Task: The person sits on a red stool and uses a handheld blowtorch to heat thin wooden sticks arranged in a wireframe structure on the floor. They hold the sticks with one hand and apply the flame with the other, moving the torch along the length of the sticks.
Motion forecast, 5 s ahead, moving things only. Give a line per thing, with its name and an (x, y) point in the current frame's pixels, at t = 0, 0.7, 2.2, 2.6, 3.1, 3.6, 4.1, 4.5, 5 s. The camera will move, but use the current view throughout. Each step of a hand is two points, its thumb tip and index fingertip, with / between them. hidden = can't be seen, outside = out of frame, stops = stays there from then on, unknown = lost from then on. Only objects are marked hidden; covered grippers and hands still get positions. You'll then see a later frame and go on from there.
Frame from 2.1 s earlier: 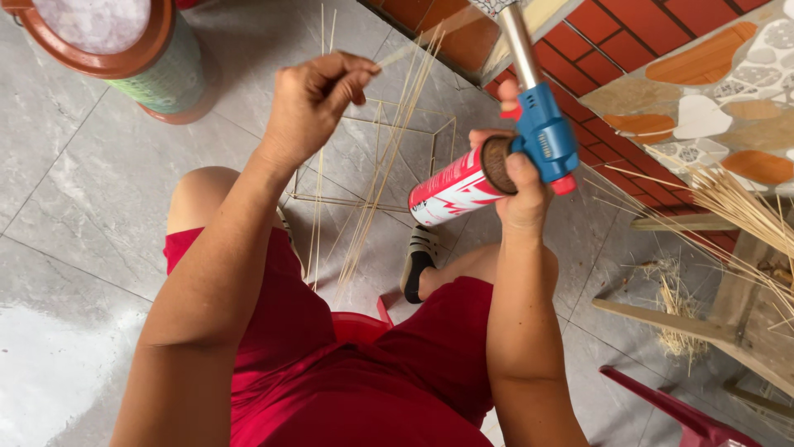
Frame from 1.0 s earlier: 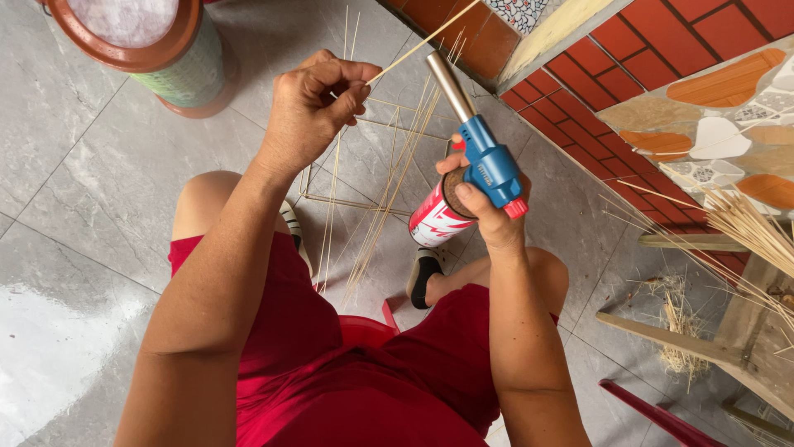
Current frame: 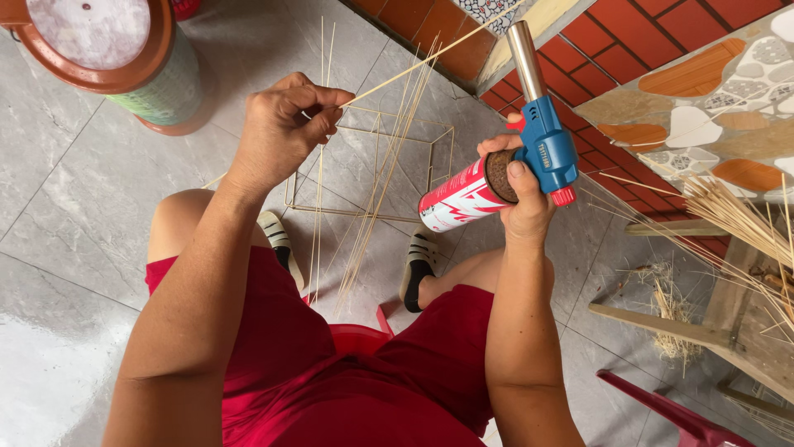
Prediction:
blue blowtorch with red and white gas canister: (512, 164) (435, 192) (501, 171) (446, 188) (451, 183) (509, 172) (513, 174) (464, 188) (445, 192)
thin bamboo stick: (355, 99) (337, 92) (346, 106) (343, 93) (341, 96) (344, 103) (345, 101) (338, 102) (335, 102)
left hand: (340, 111)/(349, 100) (326, 100)/(331, 89) (333, 116)/(339, 104) (327, 103)/(331, 96) (329, 107)/(333, 96) stops
right hand: (515, 164)/(517, 119) (429, 205)/(423, 174) (497, 169)/(504, 125) (437, 199)/(433, 170) (443, 191)/(436, 161) (507, 174)/(511, 130) (511, 176)/(515, 130) (456, 196)/(452, 155) (437, 201)/(427, 169)

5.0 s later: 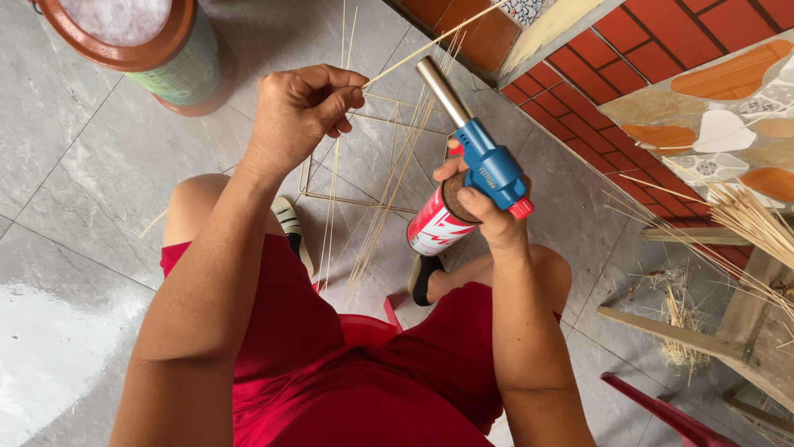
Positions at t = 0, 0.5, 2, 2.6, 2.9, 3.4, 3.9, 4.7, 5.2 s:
blue blowtorch with red and white gas canister: (473, 184) (466, 182) (612, 168) (581, 168) (579, 166) (570, 158) (559, 163) (490, 196) (481, 197)
thin bamboo stick: (367, 84) (367, 82) (395, 94) (337, 164) (342, 159) (341, 139) (341, 139) hidden hidden
thin bamboo stick: hidden hidden hidden hidden hidden hidden (404, 163) (379, 80) (404, 88)
left hand: (356, 91)/(360, 82) (356, 89)/(360, 82) (395, 123)/(402, 124) (334, 196)/(329, 197) (340, 192)/(337, 193) (384, 187)/(378, 187) (387, 187)/(384, 187) (377, 107)/(382, 93) (388, 117)/(394, 101)
right hand: (464, 192)/(455, 159) (457, 190)/(449, 157) (624, 161)/(624, 122) (586, 166)/(587, 126) (584, 164)/(587, 122) (569, 158)/(571, 121) (557, 158)/(561, 119) (485, 203)/(478, 169) (473, 210)/(466, 171)

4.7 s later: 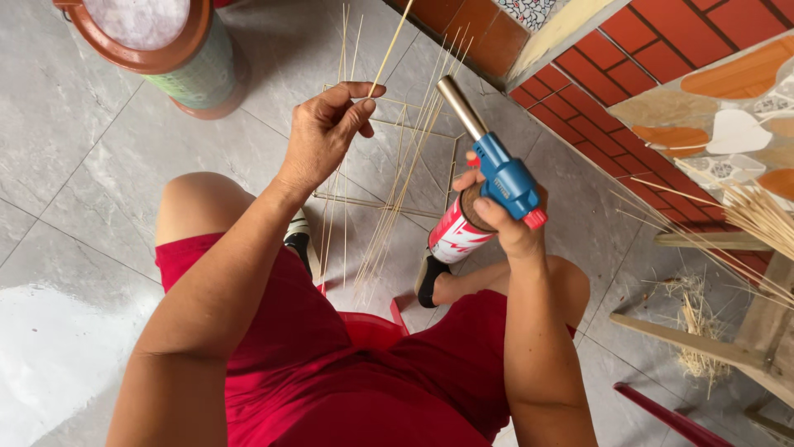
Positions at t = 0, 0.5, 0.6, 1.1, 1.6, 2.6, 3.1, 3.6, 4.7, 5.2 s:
blue blowtorch with red and white gas canister: (488, 192) (478, 192) (477, 192) (478, 196) (478, 194) (495, 180) (501, 151) (492, 148) (482, 142) (482, 143)
thin bamboo stick: (378, 77) (402, 83) (401, 84) (397, 84) (398, 83) (417, 96) (549, 139) (546, 139) (538, 137) (533, 136)
left hand: (377, 103)/(382, 90) (386, 112)/(392, 96) (384, 112)/(391, 96) (381, 114)/(386, 97) (381, 114)/(386, 97) (417, 140)/(427, 144) (507, 211)/(480, 199) (515, 202)/(472, 187) (500, 185)/(462, 191) (498, 185)/(463, 191)
right hand: (482, 199)/(476, 165) (469, 205)/(464, 166) (469, 203)/(464, 167) (469, 207)/(468, 165) (471, 206)/(467, 167) (492, 191)/(485, 137) (495, 155)/(501, 116) (472, 144)/(483, 118) (447, 141)/(461, 131) (448, 142)/(461, 132)

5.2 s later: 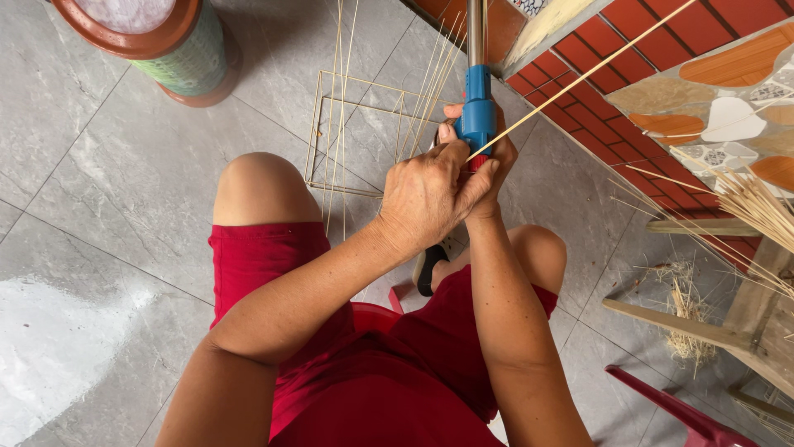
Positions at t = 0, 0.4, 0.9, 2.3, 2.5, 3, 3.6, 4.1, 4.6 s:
blue blowtorch with red and white gas canister: (476, 124) (487, 125) (473, 190) (501, 183) (511, 180) (536, 175) (574, 166) (597, 164) (630, 172)
thin bamboo stick: (528, 115) (504, 99) (372, 38) (410, 58) (415, 57) (431, 60) (444, 68) (448, 75) (472, 79)
left hand: (494, 168)/(457, 175) (472, 154)/(459, 145) (368, 80)/(375, 49) (375, 104)/(383, 79) (374, 107)/(384, 83) (375, 116)/(386, 90) (370, 124)/(381, 99) (362, 130)/(372, 107) (363, 135)/(375, 112)
right hand: (441, 124)/(454, 113) (449, 126)/(466, 108) (461, 201)/(461, 164) (490, 194)/(495, 146) (500, 192)/(509, 144) (526, 183)/(533, 139) (566, 173)/(584, 122) (593, 171)/(611, 121) (632, 175)/(640, 135)

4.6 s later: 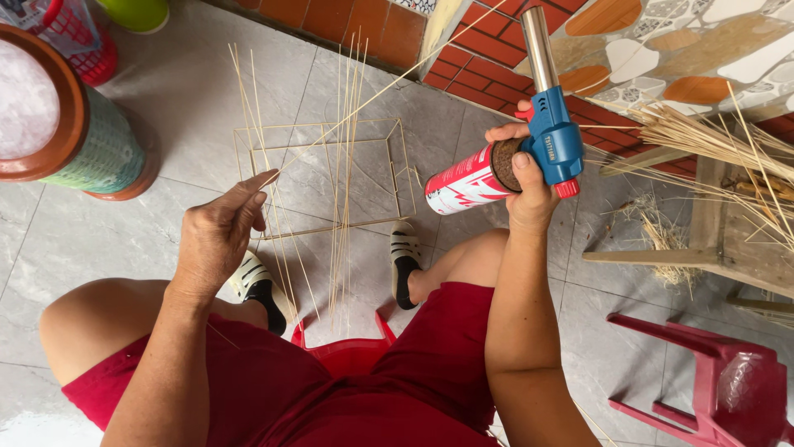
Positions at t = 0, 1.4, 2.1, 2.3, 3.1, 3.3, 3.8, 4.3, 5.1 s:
blue blowtorch with red and white gas canister: (521, 155) (463, 185) (373, 225) (370, 226) (428, 190) (450, 175) (497, 150) (538, 140) (427, 174)
thin bamboo stick: (354, 113) (318, 114) (253, 123) (260, 124) (289, 136) (302, 131) (333, 124) (345, 128) (274, 117)
left hand: (267, 197)/(272, 172) (258, 191)/(263, 166) (242, 175)/(244, 180) (242, 177)/(250, 182) (252, 192)/(258, 193) (252, 194)/(259, 194) (257, 199)/(263, 199) (261, 203)/(268, 201) (255, 166)/(268, 153)
right hand: (521, 159)/(520, 118) (460, 194)/(455, 146) (367, 243)/(353, 203) (361, 244)/(349, 204) (422, 199)/(417, 160) (445, 183)/(438, 143) (498, 156)/(503, 105) (542, 137)/(553, 90) (426, 184)/(423, 137)

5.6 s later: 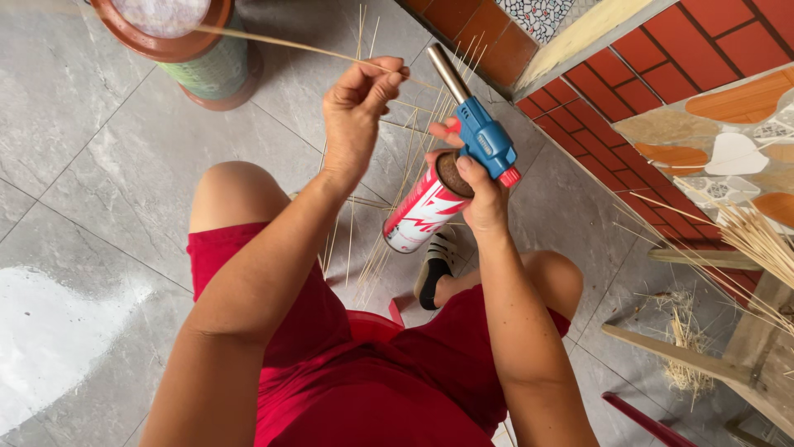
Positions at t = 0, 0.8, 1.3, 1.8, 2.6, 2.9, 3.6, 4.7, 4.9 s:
blue blowtorch with red and white gas canister: (464, 161) (482, 143) (451, 177) (460, 172) (449, 175) (455, 174) (514, 156) (615, 146) (601, 151)
thin bamboo stick: (347, 58) (403, 116) (347, 64) (352, 66) (356, 67) (356, 71) (354, 79) (351, 85) (346, 91)
left hand: (395, 79)/(397, 73) (385, 120)/(386, 99) (338, 83)/(339, 64) (342, 84)/(344, 64) (344, 86)/(348, 68) (344, 89)/(348, 71) (345, 93)/(349, 74) (337, 100)/(344, 83) (337, 102)/(344, 83)
right hand: (465, 158)/(458, 116) (484, 139)/(477, 95) (445, 182)/(440, 134) (450, 175)/(448, 132) (441, 181)/(437, 136) (446, 179)/(443, 135) (510, 160)/(513, 113) (626, 141)/(634, 103) (604, 146)/(612, 105)

